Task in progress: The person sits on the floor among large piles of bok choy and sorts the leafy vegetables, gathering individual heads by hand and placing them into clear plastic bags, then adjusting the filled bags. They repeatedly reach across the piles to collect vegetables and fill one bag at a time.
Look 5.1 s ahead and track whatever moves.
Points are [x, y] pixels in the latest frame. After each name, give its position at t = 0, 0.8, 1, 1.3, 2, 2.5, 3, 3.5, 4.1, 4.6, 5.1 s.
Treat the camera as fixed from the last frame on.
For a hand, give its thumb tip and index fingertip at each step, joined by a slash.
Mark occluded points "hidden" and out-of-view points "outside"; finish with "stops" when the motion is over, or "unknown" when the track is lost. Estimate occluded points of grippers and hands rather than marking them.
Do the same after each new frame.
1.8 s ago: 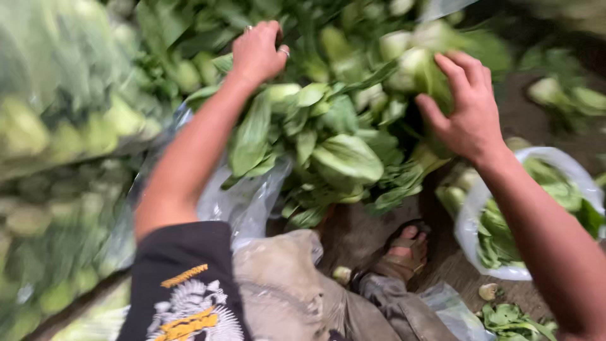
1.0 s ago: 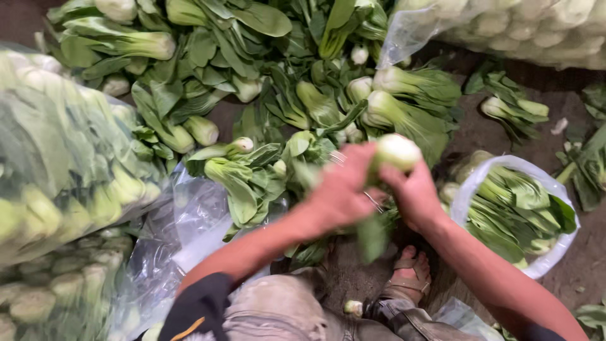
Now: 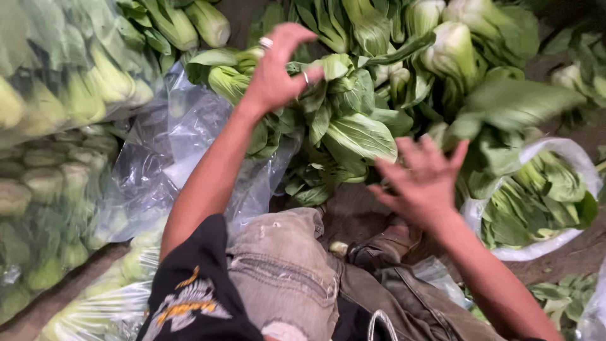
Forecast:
large bok choy head with broad leaves: [507, 114] [434, 89] stops
bunch of bok choy heads: hidden hidden hidden hidden [328, 109] [378, 176] [383, 158] [176, 46] [314, 128] [374, 167] [336, 166]
left hand: [319, 74]/[310, 39] [283, 188]/[268, 181] [346, 196]/[347, 181] [341, 172]/[347, 164] [337, 92]/[328, 49] [360, 215]/[379, 123] [388, 206]/[391, 140] [169, 62]/outside [333, 167]/[313, 92] [352, 218]/[352, 102] [345, 209]/[341, 130]
right hand: [375, 187]/[382, 157] [499, 129]/[510, 116] [359, 202]/[365, 180] [396, 185]/[416, 180] [406, 144]/[416, 129] [372, 209]/[406, 171] [374, 187]/[409, 159] [374, 182]/[375, 171] [369, 206]/[377, 170] [358, 212]/[418, 175] [348, 257]/[379, 162]

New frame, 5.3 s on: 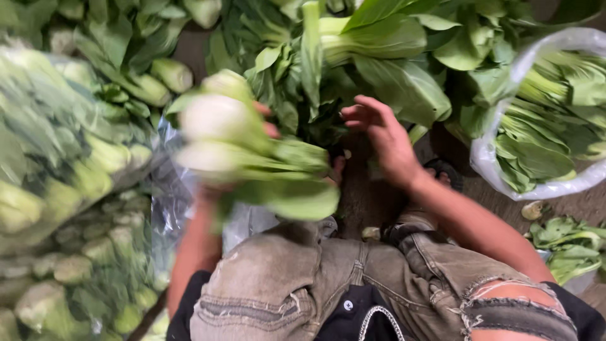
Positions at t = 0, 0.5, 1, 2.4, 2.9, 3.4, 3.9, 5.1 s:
open clear plastic bag of bok choy with rolled rim: [544, 114] [544, 114] [544, 114] [544, 114] [544, 114] [544, 114] [544, 114] [489, 118]
large bok choy head with broad leaves: [377, 38] [377, 38] outside outside stops
bunch of bok choy heads: [241, 147] [85, 153] [167, 151] [370, 160] [384, 165] [376, 168] [415, 130] outside
left hand: [267, 173]/[235, 104] [103, 133]/[87, 83] [192, 151]/[183, 98] [350, 206]/[360, 95] [377, 195]/[355, 101] [355, 198]/[354, 134] [374, 141]/[365, 12] [482, 159]/[596, 111]
right hand: [365, 125]/[357, 94] [348, 103]/[321, 76] [356, 38]/[345, 7] [368, 127]/[372, 100] [387, 120]/[368, 104] [389, 114]/[391, 88] [566, 179]/[571, 157] [547, 159]/[550, 149]

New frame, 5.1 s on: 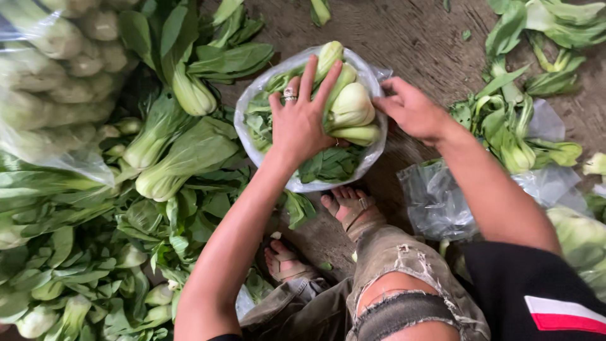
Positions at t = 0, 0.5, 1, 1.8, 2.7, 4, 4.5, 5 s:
open clear plastic bag of bok choy with rolled rim: [312, 121] [318, 119] [321, 122] [324, 119] [327, 125] [310, 123] [316, 120] [342, 105]
bunch of bok choy heads: [339, 109] [341, 107] [322, 115] stops
left hand: [338, 148]/[336, 65] [348, 122]/[329, 54] [305, 59]/[305, 51] [335, 38]/[336, 31] [282, 157]/[281, 146] [296, 144]/[293, 128] [332, 160]/[342, 141] [376, 110]/[369, 100]
right hand: [376, 96]/[374, 84] [378, 66]/[383, 44] [351, 123]/[310, 99] [340, 127]/[311, 96] [353, 171]/[340, 145] [391, 110]/[375, 99] [351, 121]/[338, 100] [358, 35]/[347, 26]

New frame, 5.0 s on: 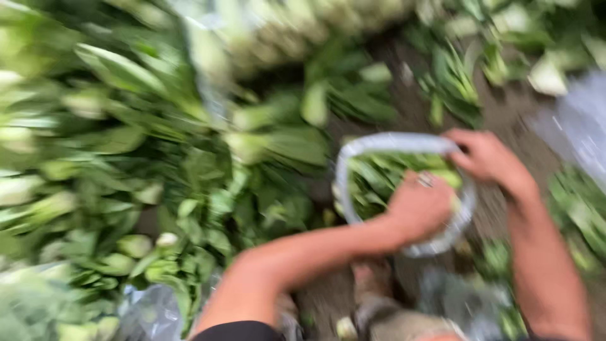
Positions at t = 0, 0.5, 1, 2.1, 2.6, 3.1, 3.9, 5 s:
open clear plastic bag of bok choy with rolled rim: [405, 192] [389, 187] [396, 180] [380, 174] [371, 168] [376, 158] [388, 167] [393, 168]
bunch of bok choy heads: [421, 180] [431, 193] [437, 196] [412, 182] [397, 176] [402, 164] [420, 161] [420, 161]
left hand: [438, 211]/[434, 200] [430, 181]/[426, 167] [430, 175]/[426, 161] [399, 212]/[410, 173] [391, 196]/[399, 168] [397, 186]/[418, 135] [427, 211]/[430, 206] [441, 215]/[454, 191]
right hand: [449, 154]/[443, 143] [444, 174]/[456, 162] [470, 165]/[469, 163] [394, 219]/[399, 234] [358, 234]/[367, 242] [285, 302]/[281, 279] [447, 207]/[466, 198] [462, 191]/[471, 174]

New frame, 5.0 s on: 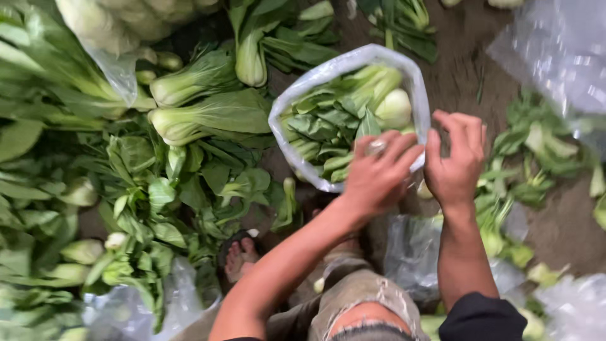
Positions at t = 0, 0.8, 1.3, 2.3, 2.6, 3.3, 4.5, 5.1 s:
open clear plastic bag of bok choy with rolled rim: [350, 118] [350, 119] [350, 119] [350, 119] [354, 119] [365, 115] [328, 126] [233, 191]
left hand: [405, 163]/[416, 135] [340, 116]/[364, 97] [354, 128]/[362, 119] [390, 142]/[401, 115] [394, 132]/[396, 101] [293, 95]/[272, 86] [324, 207]/[334, 186] [325, 182]/[333, 166]
right hand: [425, 133]/[433, 112] [393, 132]/[373, 114] [418, 131]/[409, 116] [425, 116]/[440, 96] [410, 109]/[415, 102] [356, 134]/[348, 102] [352, 179]/[342, 157] [341, 177]/[332, 165]

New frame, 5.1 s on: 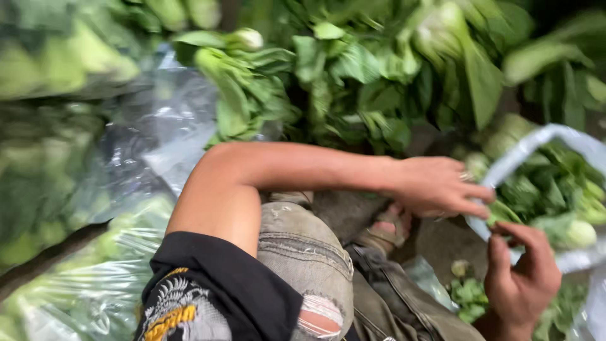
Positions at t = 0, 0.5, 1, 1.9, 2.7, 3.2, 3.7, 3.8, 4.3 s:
open clear plastic bag of bok choy with rolled rim: [549, 194] [549, 194] [549, 194] [542, 179] [499, 173] [498, 174] [523, 200] stops
small light green bok choy head: [227, 90] [227, 90] [233, 74] [510, 220] [470, 196] [466, 188] [482, 220] stops
left hand: [444, 205]/[475, 208] [326, 106]/[324, 100] [240, 63]/[214, 51] [493, 216]/[464, 211] [475, 235]/[477, 236] [481, 239]/[480, 241] [440, 211]/[420, 207] [434, 192]/[427, 181] [370, 261]/[395, 261]
right hand: [488, 229]/[496, 216] [372, 241]/[360, 203] [351, 239]/[342, 201] [513, 230]/[503, 189] [475, 209]/[478, 187] [457, 202]/[480, 183] [524, 227]/[562, 208] outside [504, 274]/[500, 272]

